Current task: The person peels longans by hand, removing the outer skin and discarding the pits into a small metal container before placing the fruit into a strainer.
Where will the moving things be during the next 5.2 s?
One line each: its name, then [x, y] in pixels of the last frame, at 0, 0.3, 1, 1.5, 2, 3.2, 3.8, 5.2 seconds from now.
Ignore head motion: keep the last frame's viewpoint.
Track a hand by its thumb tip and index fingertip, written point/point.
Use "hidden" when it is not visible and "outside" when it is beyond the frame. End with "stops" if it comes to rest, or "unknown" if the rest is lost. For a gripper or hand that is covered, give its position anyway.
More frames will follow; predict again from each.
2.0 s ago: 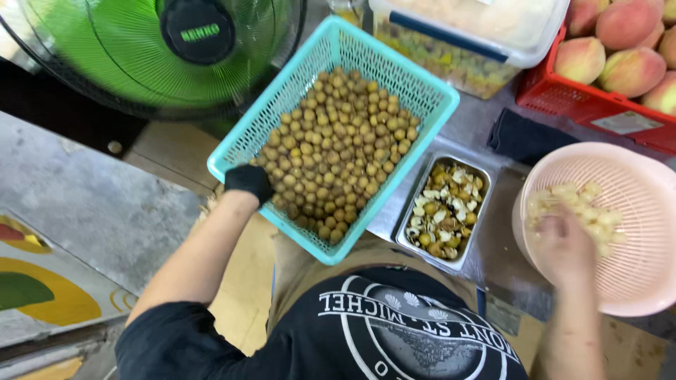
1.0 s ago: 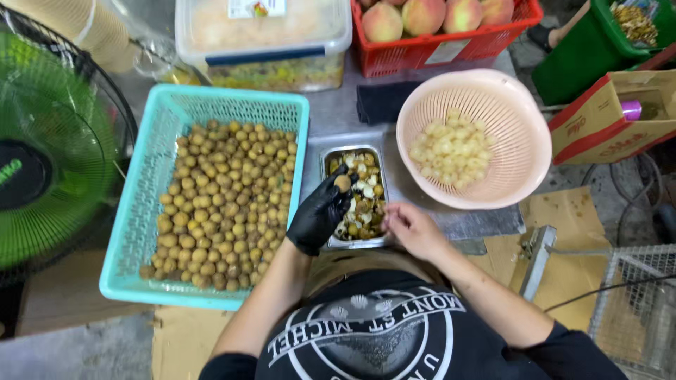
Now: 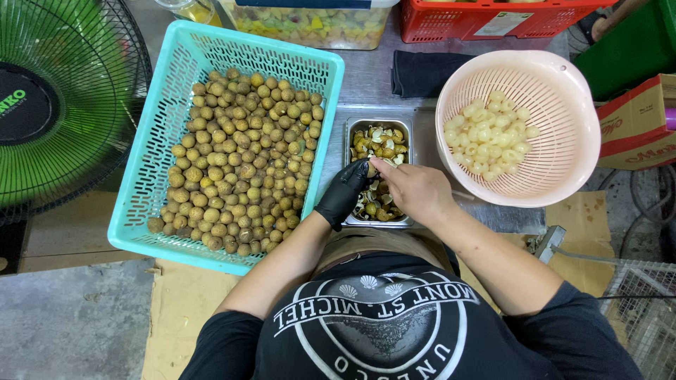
small metal pitting tool: [377, 174] [389, 157] [376, 166] [376, 171] [457, 184] [378, 177] [381, 165] [382, 159]
longan: [371, 169] [379, 176] [364, 159] [370, 173] [365, 188] [367, 175] [369, 168] [369, 164]
left hand: [368, 166]/[376, 161] [374, 177]/[384, 167] [365, 169]/[364, 146] [365, 172]/[367, 164] [366, 169]/[372, 191] [360, 167]/[367, 173] [370, 176]/[369, 160] [363, 169]/[367, 155]
right hand: [389, 181]/[374, 161] [393, 159]/[385, 147] [379, 174]/[375, 168] [391, 184]/[392, 178] [385, 192]/[391, 190] [379, 179]/[377, 191] [376, 173]/[381, 168] [381, 163]/[383, 163]

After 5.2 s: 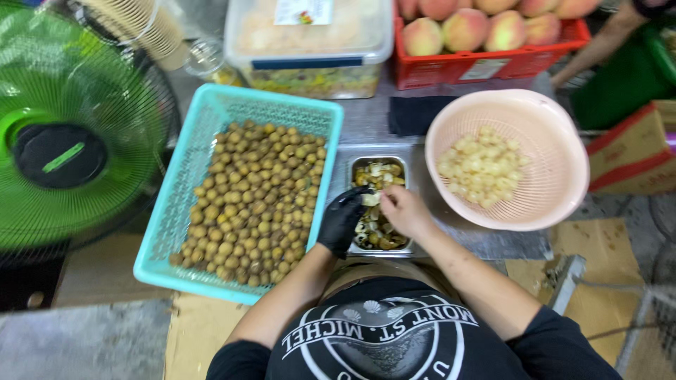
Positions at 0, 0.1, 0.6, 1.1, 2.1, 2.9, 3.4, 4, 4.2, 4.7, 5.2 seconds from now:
small metal pitting tool: [381, 193] [380, 191] [385, 196] [391, 201] hidden [492, 208] [468, 209] [480, 232] [471, 230] [413, 224] [358, 208]
longan: [370, 198] [368, 199] [374, 210] [361, 199] [389, 195] hidden hidden hidden hidden hidden hidden
longan: hidden hidden hidden hidden hidden hidden hidden hidden hidden [287, 185] [329, 194]
left hand: [364, 204]/[367, 191] [359, 201]/[363, 189] [366, 213]/[372, 205] [359, 204]/[361, 191] [362, 210]/[368, 202] [315, 149]/[316, 140] [279, 249]/[282, 237] [327, 147]/[321, 147] [324, 162]/[323, 154] [291, 195]/[289, 175] [323, 205]/[329, 177]
right hand: [381, 197]/[383, 197] [378, 200]/[381, 199] [386, 200]/[389, 192] [381, 209]/[390, 205] [398, 201]/[401, 188] [479, 217]/[487, 194] [455, 220]/[460, 199] [464, 239]/[467, 217] [457, 239]/[460, 218] [419, 230]/[412, 221] [364, 217]/[346, 193]

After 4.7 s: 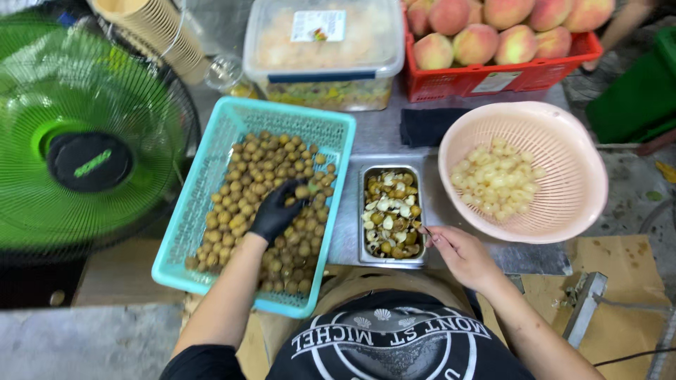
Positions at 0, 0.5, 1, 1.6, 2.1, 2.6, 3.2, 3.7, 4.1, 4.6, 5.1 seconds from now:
small metal pitting tool: [428, 234] [373, 217] [369, 223] [364, 227] [365, 226] [392, 213] [368, 221] [372, 228] [442, 237] [371, 233] [392, 227]
longan: [302, 191] [345, 202] [350, 215] [356, 217] [357, 222] [359, 212] [360, 215] [363, 226] [361, 238] [364, 229] [379, 221]
left hand: [307, 202]/[305, 182] [339, 213]/[345, 186] [343, 218]/[351, 197] [350, 216]/[359, 207] [353, 217]/[361, 217] [354, 217]/[359, 202] [357, 222]/[360, 208] [354, 225]/[364, 223] [355, 215]/[371, 244] [356, 216]/[364, 234] [371, 217]/[377, 222]
right hand: [434, 241]/[426, 231] [379, 226]/[362, 202] [376, 230]/[356, 201] [374, 234]/[352, 212] [369, 228]/[359, 213] [386, 225]/[386, 214] [370, 227]/[372, 223] [375, 236]/[382, 232] [375, 244]/[374, 239] [373, 238]/[376, 246] [392, 230]/[392, 239]

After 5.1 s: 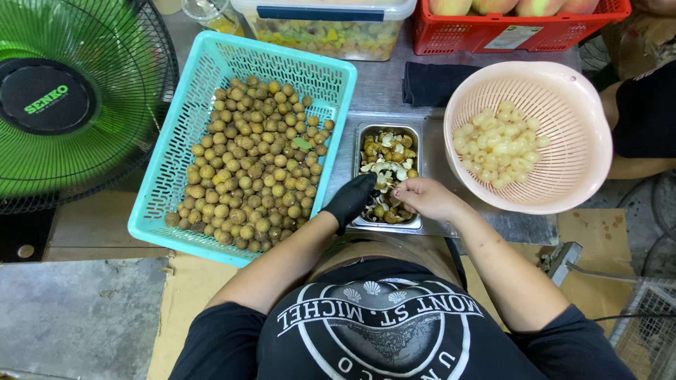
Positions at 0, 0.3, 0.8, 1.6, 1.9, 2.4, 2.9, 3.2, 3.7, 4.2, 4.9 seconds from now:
small metal pitting tool: [395, 188] [400, 181] [399, 172] [397, 183] [387, 186] [403, 193] [434, 187] [524, 130] [367, 190] [286, 186] [308, 177]
longan: [380, 182] [383, 180] [383, 177] [382, 178] [377, 186] [393, 196] [408, 184] hidden hidden hidden hidden
longan: hidden hidden hidden hidden hidden hidden hidden hidden [270, 148] [278, 179] [305, 170]
left hand: [373, 176]/[378, 183] [377, 193]/[383, 171] [374, 184]/[380, 171] [372, 178]/[376, 167] [374, 186]/[378, 173] [386, 193]/[388, 189] [392, 194]/[395, 183] [295, 143]/[296, 125] [271, 156]/[268, 137] [278, 181]/[288, 167] [300, 169]/[309, 162]
right hand: [395, 191]/[393, 200] [391, 185]/[392, 177] [386, 177]/[388, 176] [387, 188]/[386, 169] [384, 193]/[384, 180] [392, 200]/[394, 188] [419, 185]/[426, 179] [499, 136]/[510, 125] [369, 195]/[359, 186] [297, 189]/[269, 173] [317, 179]/[295, 164]

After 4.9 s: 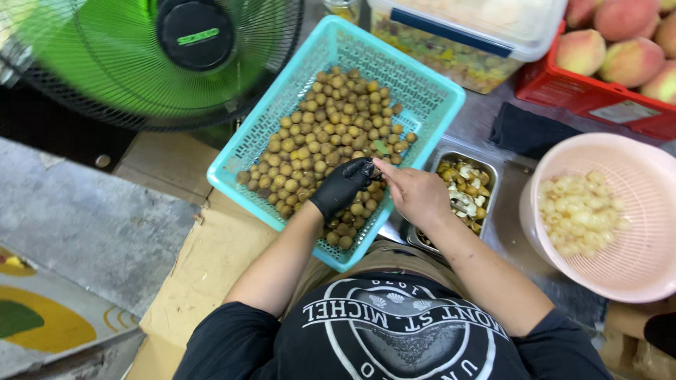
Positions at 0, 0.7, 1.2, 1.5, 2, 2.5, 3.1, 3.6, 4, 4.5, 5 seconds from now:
small metal pitting tool: [380, 176] [422, 180] [410, 183] [408, 189] [411, 186] [424, 197] [438, 208] [440, 211] [463, 196] [437, 184] [447, 164]
longan: [375, 169] [402, 167] [399, 178] [394, 189] [390, 185] [383, 193] [427, 203] [429, 203] [450, 196] [419, 180] [406, 168]
left hand: [367, 167]/[375, 163] [398, 176]/[405, 154] [394, 180]/[402, 167] [395, 170]/[396, 187] [390, 167]/[391, 191] [380, 189]/[382, 191] [427, 176]/[428, 206] [430, 186]/[428, 217] [436, 206]/[437, 194] [415, 191]/[416, 179] [396, 170]/[406, 160]
right hand: [388, 181]/[374, 161] [430, 191]/[424, 181] [415, 191]/[414, 183] [410, 194]/[420, 196] [422, 206]/[422, 198] [417, 203]/[415, 200] [438, 204]/[432, 216] [444, 212]/[438, 222] [450, 201]/[447, 201] [428, 187]/[429, 183] [435, 174]/[427, 175]

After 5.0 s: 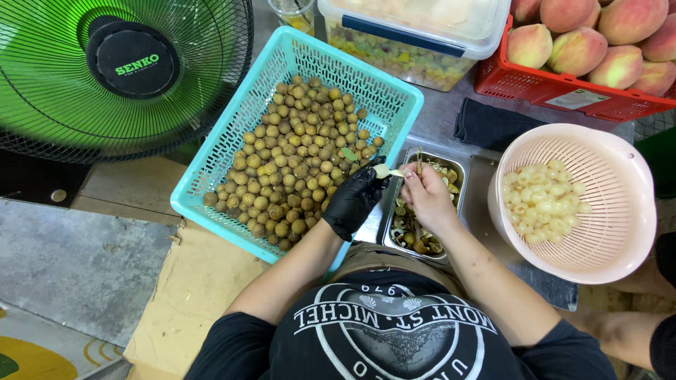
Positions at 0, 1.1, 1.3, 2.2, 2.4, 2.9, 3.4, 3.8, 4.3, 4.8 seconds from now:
small metal pitting tool: [419, 164] [440, 197] [491, 193] [412, 193] [417, 189] [504, 229] [422, 193] [432, 195] [433, 192] [423, 195]
longan: [381, 171] [429, 198] [472, 181] hidden hidden hidden hidden hidden hidden hidden
longan: hidden hidden hidden [378, 164] [398, 175] [403, 184] [393, 207] [405, 177] [409, 181] [409, 190]
left hand: [371, 174]/[381, 163] [418, 189]/[424, 181] [430, 186]/[435, 180] [369, 164]/[382, 155] [390, 170]/[402, 164] [396, 176]/[405, 183] [391, 192]/[400, 203] [400, 180]/[409, 168] [403, 185]/[409, 171] [405, 188]/[412, 184]
right hand: [408, 175]/[402, 176] [426, 201]/[431, 192] [481, 184]/[486, 182] [422, 205]/[411, 182] [425, 197]/[413, 168] [420, 201]/[406, 180] [429, 193]/[424, 184] [436, 210]/[434, 199] [438, 202]/[440, 194] [429, 204]/[429, 198]

